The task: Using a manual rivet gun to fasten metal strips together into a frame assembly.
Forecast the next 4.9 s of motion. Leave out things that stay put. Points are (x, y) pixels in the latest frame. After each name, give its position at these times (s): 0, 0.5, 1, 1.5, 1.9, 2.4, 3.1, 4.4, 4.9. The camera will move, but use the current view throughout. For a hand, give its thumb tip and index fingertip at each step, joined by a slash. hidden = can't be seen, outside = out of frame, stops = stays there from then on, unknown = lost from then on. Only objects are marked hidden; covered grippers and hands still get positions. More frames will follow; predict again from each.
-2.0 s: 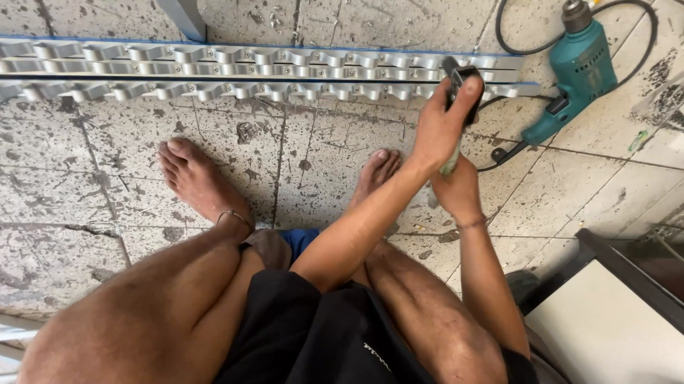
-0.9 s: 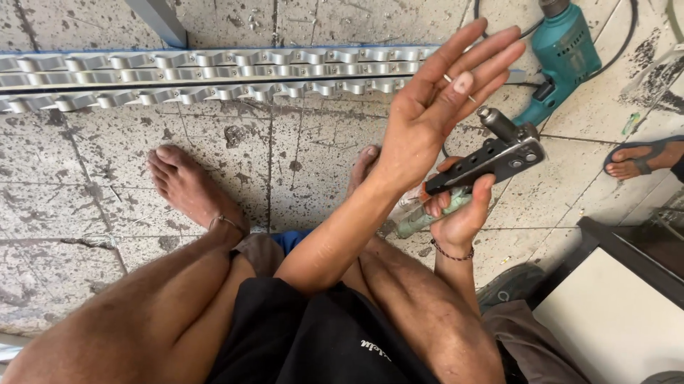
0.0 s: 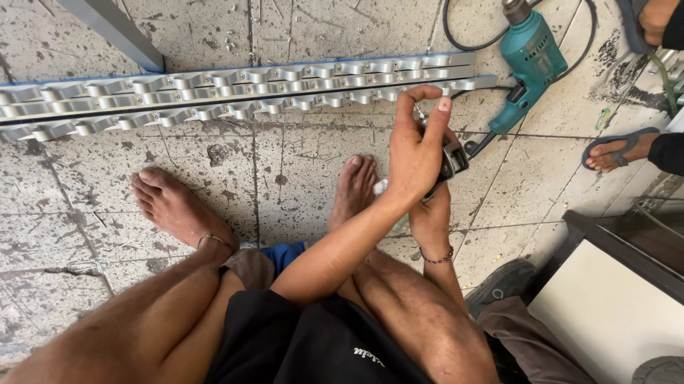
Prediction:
manual rivet gun with taped handles: (440, 171) (424, 159) (424, 121) (414, 122) (412, 124) (418, 127) (419, 130) (418, 137) (424, 148)
silver blind rivet: (419, 113) (397, 94) hidden hidden hidden hidden hidden hidden hidden
left hand: (439, 105)/(436, 94) (402, 90)/(418, 90) (441, 107)/(430, 107) (429, 96)/(424, 110) (421, 92)/(421, 111) (428, 90)/(425, 101) (427, 93)/(418, 97) (426, 87)/(405, 99) (436, 81)/(436, 98)
right hand: (409, 188)/(411, 180) (393, 192)/(403, 169) (412, 153)/(411, 146) (402, 150)/(400, 146) (390, 151)/(391, 146) (399, 161)/(397, 155) (386, 178)/(387, 182) (395, 184)/(402, 171) (400, 195)/(413, 187)

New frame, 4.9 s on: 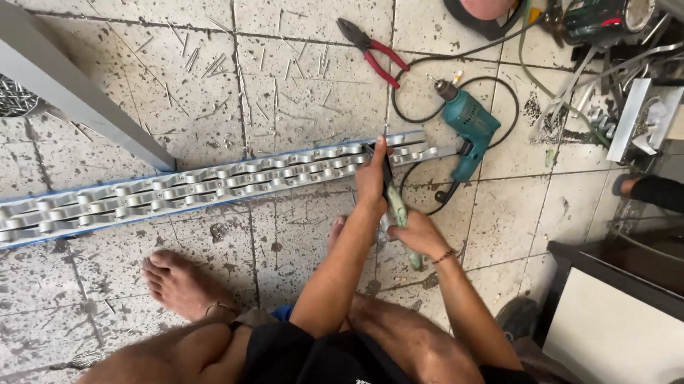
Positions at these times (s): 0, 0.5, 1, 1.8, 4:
manual rivet gun with taped handles: (390, 190) (387, 189) (383, 197) (398, 190) (473, 201)
left hand: (382, 139)/(389, 152) (381, 146)/(393, 157) (375, 145)/(388, 156) (379, 152)/(407, 168) unknown
right hand: (382, 231)/(393, 225) (376, 215)/(376, 221) (380, 237)/(379, 233) (379, 224)/(389, 227) (497, 213)/(451, 189)

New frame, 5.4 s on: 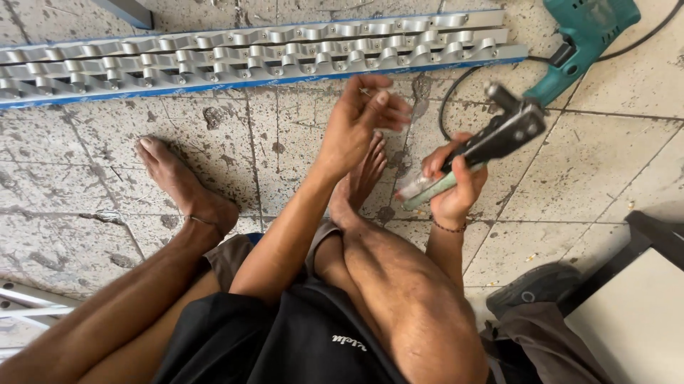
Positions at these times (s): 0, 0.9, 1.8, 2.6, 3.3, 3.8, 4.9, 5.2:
manual rivet gun with taped handles: (476, 149) (394, 61) (409, 79) (350, 109) (391, 124) (464, 113) (487, 159) (471, 130)
silver blind rivet: hidden hidden hidden hidden (347, 12) (432, 44) (482, 74) hidden
thin metal rivet pin: (369, 94) (340, 98) hidden hidden hidden hidden hidden hidden
left hand: (384, 96)/(388, 80) (342, 103)/(349, 90) (279, 69)/(294, 63) (272, 9)/(279, 23) outside (424, 47)/(432, 40) (496, 82)/(491, 67) (471, 70)/(474, 88)
right hand: (460, 156)/(455, 136) (371, 78)/(376, 62) (381, 96)/(386, 60) (350, 118)/(356, 89) (382, 142)/(387, 115) (468, 115)/(448, 103) (451, 195)/(470, 181) (442, 170)/(451, 147)

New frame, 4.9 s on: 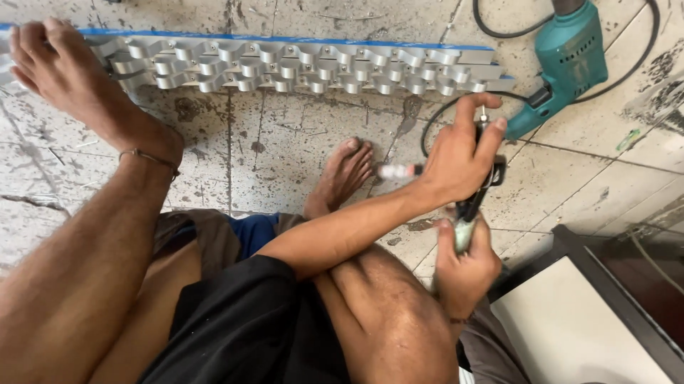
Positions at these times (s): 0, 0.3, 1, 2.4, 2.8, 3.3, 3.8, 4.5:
manual rivet gun with taped handles: (472, 192) (458, 159) (443, 123) (446, 129) (455, 136) (451, 128) (452, 151) (459, 191)
left hand: (496, 125)/(491, 106) (478, 109)/(468, 120) (465, 84)/(464, 111) (467, 86)/(460, 112) (465, 82)/(459, 106) (472, 83)/(461, 108) (441, 98)/(455, 112) (474, 98)/(496, 35)
right hand: (432, 218)/(451, 207) (422, 190)/(432, 167) (418, 150)/(431, 134) (419, 182)/(425, 187) (441, 192)/(475, 200) (426, 171)/(425, 173) (427, 223)/(429, 203) (490, 197)/(446, 176)

